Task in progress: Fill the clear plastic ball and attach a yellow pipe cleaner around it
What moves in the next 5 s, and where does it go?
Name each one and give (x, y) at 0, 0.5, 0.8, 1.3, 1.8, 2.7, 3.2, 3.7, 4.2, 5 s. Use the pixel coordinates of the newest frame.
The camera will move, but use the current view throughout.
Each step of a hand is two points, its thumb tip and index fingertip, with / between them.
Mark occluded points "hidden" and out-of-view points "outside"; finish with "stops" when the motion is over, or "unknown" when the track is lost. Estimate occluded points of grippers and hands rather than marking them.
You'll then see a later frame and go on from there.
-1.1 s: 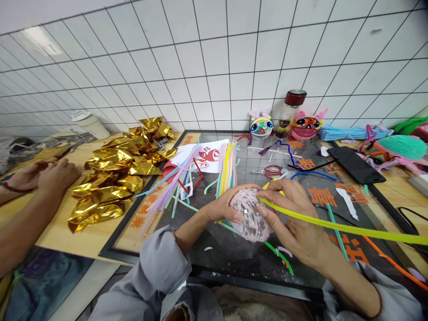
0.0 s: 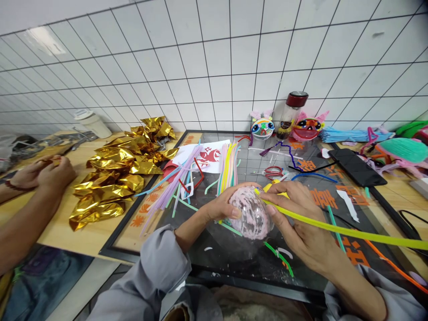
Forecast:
long yellow pipe cleaner: (341, 230) (340, 248) (340, 244) (340, 249) (338, 251) (337, 251) (305, 264) (305, 259) (311, 260) (313, 262)
left hand: (240, 217)/(259, 189) (241, 219)/(260, 189) (241, 221)/(260, 191) (241, 221)/(260, 191) (241, 220)/(260, 190) (243, 220)/(261, 190) (245, 224)/(260, 188) (248, 225)/(261, 188) (249, 228)/(262, 191) (251, 229)/(264, 191)
right hand: (270, 206)/(258, 200) (268, 211)/(259, 205) (267, 210)/(259, 205) (266, 210)/(260, 206) (264, 213)/(260, 205) (266, 212)/(259, 200) (267, 208)/(259, 199) (262, 209)/(260, 198) (276, 208)/(259, 202) (276, 207)/(261, 203)

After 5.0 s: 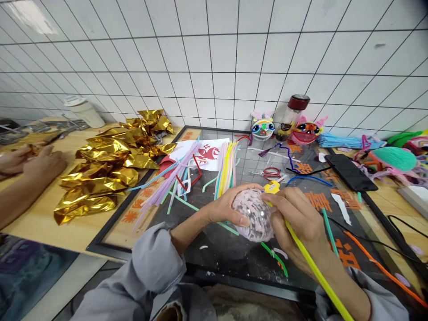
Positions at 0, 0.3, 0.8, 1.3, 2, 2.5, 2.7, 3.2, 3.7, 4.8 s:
clear plastic ball with pink filling: (253, 216) (253, 215) (254, 213) (256, 213) (255, 210) (256, 208) (256, 208) (257, 208) (257, 208) (253, 209)
long yellow pipe cleaner: (311, 263) (305, 261) (315, 259) (330, 261) (319, 258) (318, 254) (322, 254) (326, 253) (325, 254) (313, 259)
left hand: (250, 229)/(263, 191) (251, 232)/(263, 191) (252, 232)/(262, 189) (249, 226)/(256, 176) (248, 211)/(253, 173) (250, 211)/(253, 173) (251, 210)/(252, 172) (254, 210)/(262, 180) (257, 224)/(262, 182) (257, 219)/(259, 188)
right hand: (275, 207)/(261, 203) (275, 209)/(260, 203) (274, 215)/(262, 207) (273, 212)/(260, 207) (251, 225)/(257, 190) (255, 219)/(259, 190) (256, 217)/(260, 189) (256, 216)/(261, 187) (255, 217)/(260, 188) (249, 222)/(257, 184)

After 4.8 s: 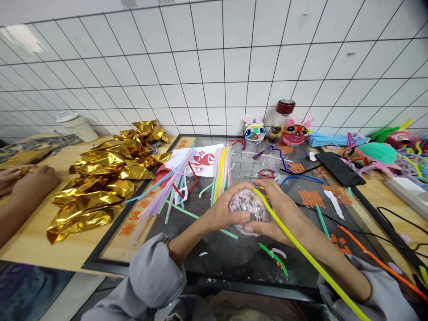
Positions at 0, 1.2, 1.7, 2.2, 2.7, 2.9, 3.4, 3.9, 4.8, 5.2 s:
long yellow pipe cleaner: (308, 255) (348, 162) (289, 253) (322, 234) (322, 239) (309, 248) (304, 249) (277, 254) (277, 251) (308, 243)
left hand: (252, 221)/(253, 190) (242, 222)/(250, 191) (235, 223)/(246, 189) (236, 217)/(246, 186) (239, 225)/(250, 187) (242, 238)/(249, 185) (247, 231)/(251, 187) (248, 232)/(252, 188) (248, 233)/(248, 186) (251, 231)/(247, 183)
right hand: (245, 224)/(251, 187) (262, 193)/(260, 204) (251, 223)/(252, 198) (243, 223)/(250, 184) (243, 223)/(255, 182) (243, 221)/(260, 178) (244, 219)/(256, 184) (245, 222)/(250, 194) (246, 221)/(250, 193) (244, 219)/(262, 178)

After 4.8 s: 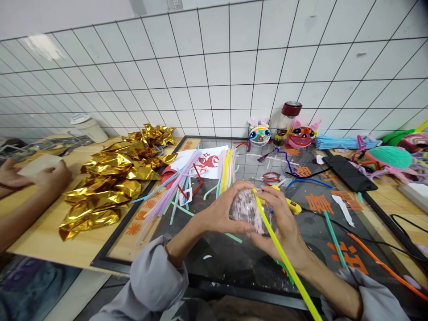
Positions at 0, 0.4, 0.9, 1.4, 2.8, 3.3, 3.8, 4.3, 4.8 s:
clear plastic ball with pink filling: (251, 212) (254, 211) (254, 210) (253, 212) (248, 213) (250, 212) (240, 198) (236, 195) (239, 198)
long yellow pipe cleaner: (284, 258) (317, 251) (307, 250) (295, 249) (303, 243) (336, 238) (291, 260) (286, 278) (282, 267)
yellow hot glue gun: (291, 205) (291, 205) (291, 205) (291, 205) (291, 205) (291, 205) (291, 205) (272, 197) (285, 182)
left hand: (254, 238)/(254, 189) (257, 236)/(253, 186) (260, 244)/(247, 174) (262, 240)/(250, 175) (248, 229)/(250, 176) (255, 233)/(252, 186) (245, 216)/(238, 178) (244, 213)/(234, 175) (245, 215)/(237, 176)
right hand: (252, 225)/(255, 197) (250, 223)/(268, 181) (248, 225)/(270, 182) (248, 226)/(269, 186) (245, 234)/(269, 184) (284, 204)/(279, 204) (272, 209)/(258, 207) (270, 205)/(281, 198) (287, 190)/(294, 182)

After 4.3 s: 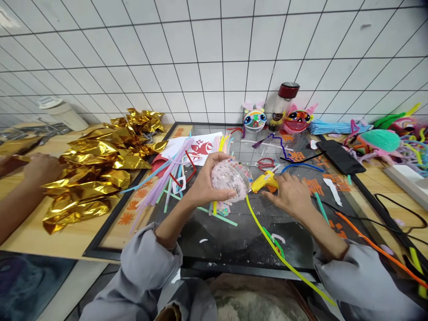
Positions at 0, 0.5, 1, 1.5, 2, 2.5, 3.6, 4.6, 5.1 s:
clear plastic ball with pink filling: (231, 180) (233, 183) (240, 190) (241, 193) (243, 197) (240, 192) (242, 197) stops
long yellow pipe cleaner: (278, 255) (275, 245) (266, 228) (269, 229) (275, 243) (273, 239) stops
yellow hot glue gun: (266, 182) (279, 166) (292, 161) (295, 162) (292, 166) (292, 162) (288, 169) (290, 171) (291, 171)
left hand: (238, 197)/(228, 160) (240, 200)/(232, 161) (245, 210)/(242, 161) (247, 213)/(246, 161) (248, 216)/(247, 164) (243, 209)/(244, 171) (246, 216)/(249, 171) stops
right hand: (265, 190)/(275, 183) (281, 175)/(288, 166) (288, 171)/(303, 162) (284, 171)/(298, 163) (282, 173)/(295, 166) (286, 169)/(295, 170) (287, 176)/(294, 181) (288, 176)/(296, 182) (290, 177)/(297, 183)

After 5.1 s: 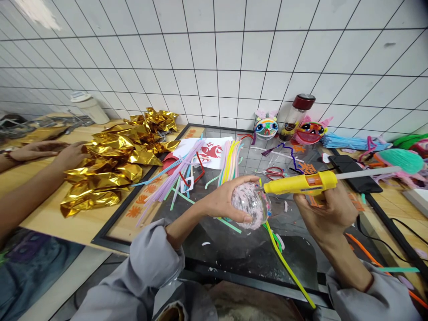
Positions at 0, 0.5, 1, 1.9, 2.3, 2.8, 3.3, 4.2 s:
left hand: (254, 227)/(259, 180) (253, 227)/(259, 180) (254, 229)/(259, 181) (252, 231)/(259, 182) (251, 230)/(260, 181) (252, 230)/(260, 182) (251, 232)/(260, 182) (250, 234)/(262, 184)
right hand: (301, 189)/(308, 196) (302, 189)/(308, 196) (302, 188)/(307, 193) (304, 188)/(307, 192) (304, 187)/(304, 187) (305, 189)/(307, 193) (306, 188)/(307, 189) (307, 189)/(311, 195)

